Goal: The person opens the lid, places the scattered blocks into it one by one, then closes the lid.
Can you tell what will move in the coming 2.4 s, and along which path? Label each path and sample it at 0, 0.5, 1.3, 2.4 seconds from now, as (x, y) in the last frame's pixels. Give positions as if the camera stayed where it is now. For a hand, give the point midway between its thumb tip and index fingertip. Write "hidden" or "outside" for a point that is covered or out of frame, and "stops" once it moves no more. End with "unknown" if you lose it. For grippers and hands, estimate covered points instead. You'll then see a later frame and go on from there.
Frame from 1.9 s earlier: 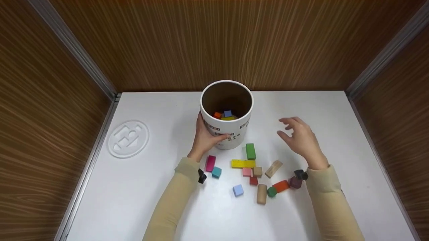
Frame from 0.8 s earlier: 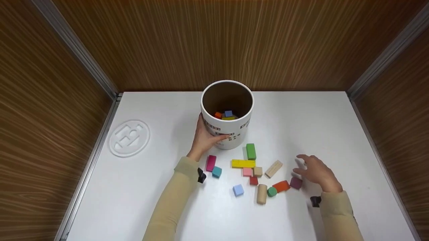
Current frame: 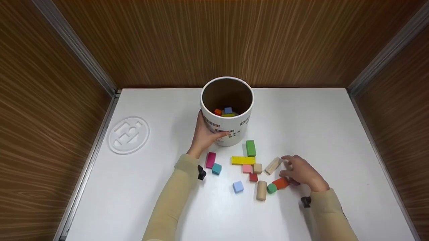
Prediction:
long natural wood block: (273, 165) (272, 166) (281, 165) (263, 103)
right hand: (283, 164) (278, 164) (287, 163) (273, 104)

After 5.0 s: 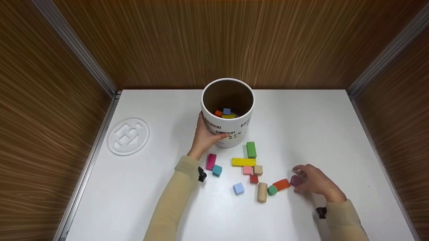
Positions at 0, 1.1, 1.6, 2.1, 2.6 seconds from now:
purple cube: (296, 181) (297, 176) (291, 154) (265, 118) (244, 100)
right hand: (296, 179) (298, 179) (293, 155) (268, 118) (248, 100)

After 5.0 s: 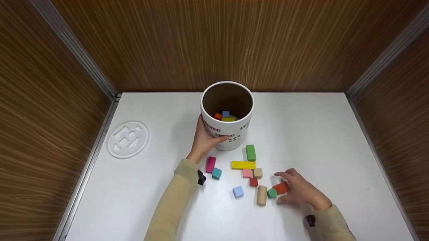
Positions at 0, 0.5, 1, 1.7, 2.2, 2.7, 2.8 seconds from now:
orange rectangular block: (281, 188) (281, 188) (280, 184) (283, 165) (284, 147) (276, 118) (272, 113)
right hand: (279, 186) (281, 187) (283, 184) (286, 167) (286, 148) (276, 119) (274, 115)

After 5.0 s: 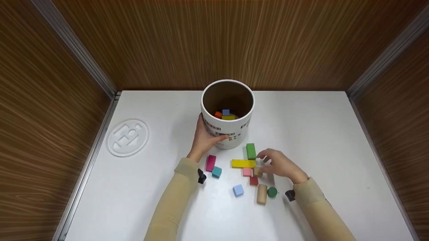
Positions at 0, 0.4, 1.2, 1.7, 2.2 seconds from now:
natural wood cube: (258, 171) (258, 171) (259, 170) (262, 144) (255, 111)
right hand: (261, 162) (257, 168) (258, 169) (266, 143) (262, 111)

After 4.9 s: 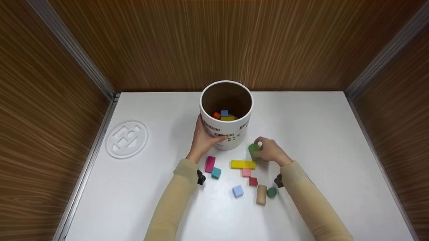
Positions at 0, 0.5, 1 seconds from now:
green rectangular block: (255, 151) (257, 142) (260, 119)
right hand: (256, 147) (261, 138) (265, 116)

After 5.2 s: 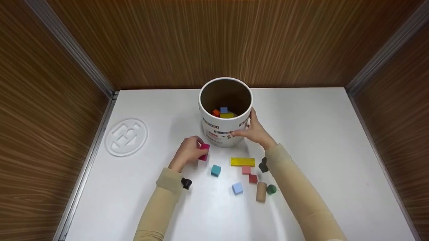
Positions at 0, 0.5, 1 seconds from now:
magenta rectangular block: hidden (190, 120) (201, 103)

